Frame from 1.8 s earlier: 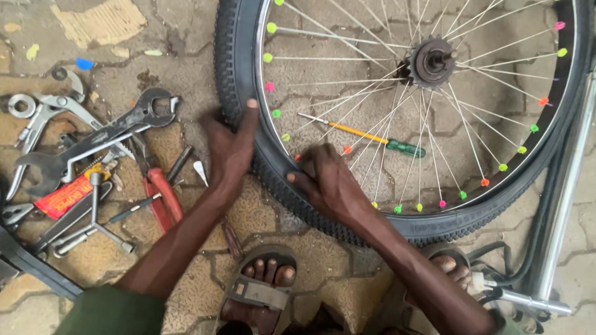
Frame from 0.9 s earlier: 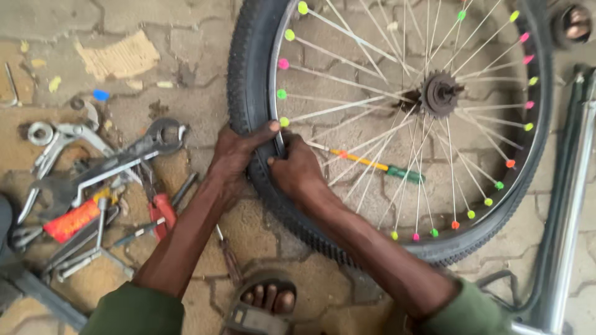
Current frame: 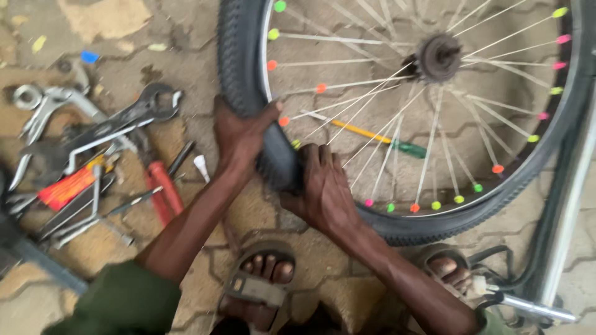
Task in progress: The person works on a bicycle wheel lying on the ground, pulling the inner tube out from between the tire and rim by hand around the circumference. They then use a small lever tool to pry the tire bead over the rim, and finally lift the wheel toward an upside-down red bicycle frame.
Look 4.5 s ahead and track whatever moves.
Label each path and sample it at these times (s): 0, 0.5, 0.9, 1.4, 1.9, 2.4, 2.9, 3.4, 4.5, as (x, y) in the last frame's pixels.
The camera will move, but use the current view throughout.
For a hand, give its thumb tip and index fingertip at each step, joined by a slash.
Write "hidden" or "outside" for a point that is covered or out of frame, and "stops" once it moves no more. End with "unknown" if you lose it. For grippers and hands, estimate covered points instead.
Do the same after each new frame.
flat screwdriver lever with brown handle: (222, 212) (232, 221) (341, 158) (330, 159) (298, 159) (265, 183) (330, 182) (363, 192) (301, 220)
left hand: (280, 104)/(239, 93) (281, 110)/(251, 95) (278, 113)/(253, 93) (278, 113)/(252, 94) (276, 117)/(258, 97) (258, 100)/(256, 96) (264, 105)/(262, 100) (281, 132)/(262, 125) (277, 136)/(269, 122)
right hand: (285, 196)/(303, 151) (240, 238)/(239, 218) (340, 174)/(337, 161) (334, 174)/(325, 157) (296, 169)/(287, 155) (250, 206)/(252, 183) (332, 201)/(324, 179) (371, 202)/(360, 196) (289, 256)/(292, 227)

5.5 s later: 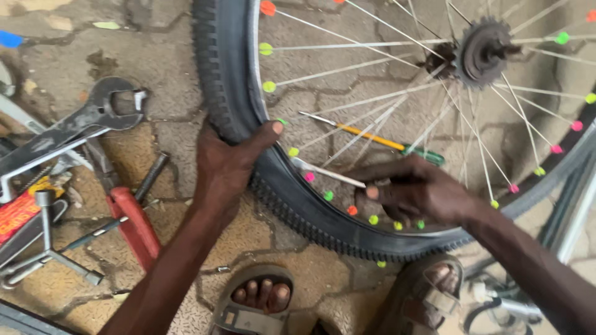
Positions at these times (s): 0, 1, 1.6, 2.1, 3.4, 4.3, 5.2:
flat screwdriver lever with brown handle: (358, 184) (263, 228) (345, 216) (350, 175) (316, 228) (340, 158) (301, 228)
left hand: (277, 128)/(254, 109) (263, 126)/(251, 105) (245, 95)/(229, 84) (251, 106)/(244, 96) (251, 83)/(238, 69) (255, 99)/(230, 77) (267, 111)/(247, 90)
right hand: (367, 193)/(346, 179) (238, 223)/(249, 192) (341, 225)/(337, 193) (346, 182)/(330, 172) (307, 229)/(311, 186) (344, 153)/(325, 150) (300, 252)/(285, 236)

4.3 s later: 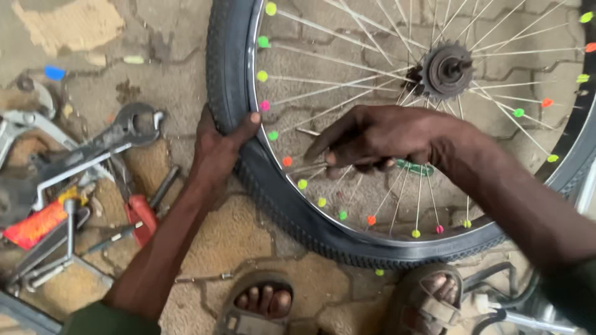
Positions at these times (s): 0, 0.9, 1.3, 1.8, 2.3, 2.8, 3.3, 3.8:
bicycle wheel with black tire and colored spoke beads: (426, 73) (430, 72) (429, 71) (428, 75) (429, 76) (429, 80) (422, 81) (408, 72)
flat screwdriver lever with brown handle: (331, 165) (300, 235) (220, 248) stops
left hand: (257, 117)/(236, 100) (268, 127)/(250, 111) (253, 82)/(223, 70) (256, 105)/(261, 104) (276, 126)/(250, 107) (262, 67)/(246, 51) (258, 34)/(229, 20) (258, 161)/(247, 142)
right hand: (336, 163)/(320, 162) (300, 259)/(285, 244) (272, 271)/(264, 239) (267, 167)/(283, 152) (256, 196)/(289, 148) (259, 208)/(288, 156) (253, 215)/(285, 160) (230, 90)/(260, 45)

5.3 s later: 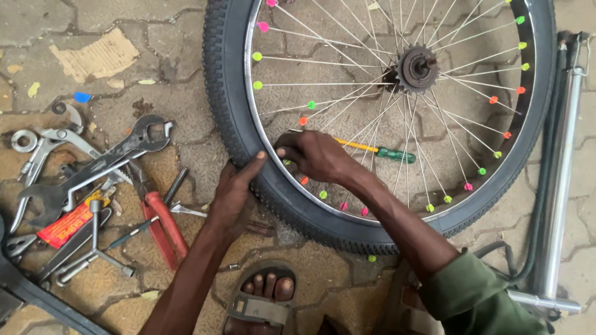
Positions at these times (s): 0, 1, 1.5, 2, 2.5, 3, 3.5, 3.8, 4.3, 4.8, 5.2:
bicycle wheel with black tire and colored spoke beads: (391, 71) (388, 70) (380, 67) (389, 70) (388, 71) (390, 72) (387, 86) (484, 30) outside outside hidden
left hand: (262, 158)/(263, 152) (263, 162)/(251, 150) (260, 163)/(251, 150) (264, 162)/(255, 147) (264, 161)/(253, 149) (268, 159)/(257, 149) (265, 134)/(275, 141) (242, 60)/(309, 74) (296, 23)/(285, 40) outside unknown
right hand: (282, 152)/(279, 148) (279, 139)/(275, 127) (275, 137)/(276, 125) (276, 136)/(275, 125) (275, 149)/(274, 128) (272, 145)/(273, 128) (301, 213)/(296, 184) (439, 178)/(442, 100) unknown

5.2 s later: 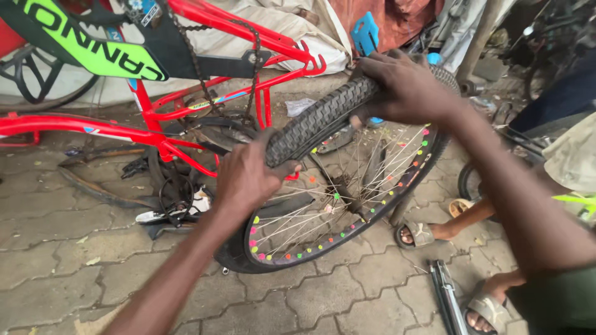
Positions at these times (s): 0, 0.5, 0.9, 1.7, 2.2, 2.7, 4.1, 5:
bicycle wheel with black tire and colored spoke beads: (341, 181) (367, 196) (351, 224) (375, 164) (351, 133) (349, 118) (334, 103) (318, 82)
bicycle chain: (233, 116) (233, 116) (233, 116) (233, 116) (233, 116) (212, 103) (247, 94) (203, 116)
left hand: (294, 172)/(272, 137) (311, 227)/(279, 208) (267, 320)/(248, 293) (383, 331)/(390, 316) (283, 277)/(275, 277) (246, 125)/(236, 130) (291, 101)/(284, 105) (289, 166)/(275, 159)
right hand: (347, 125)/(351, 74) (385, 87)/(451, 41) (380, 225)/(373, 187) (410, 130)/(452, 89) (379, 74)/(403, 41) (366, 52)/(381, 21) (337, 37)/(347, 23) (344, 77)/(360, 44)

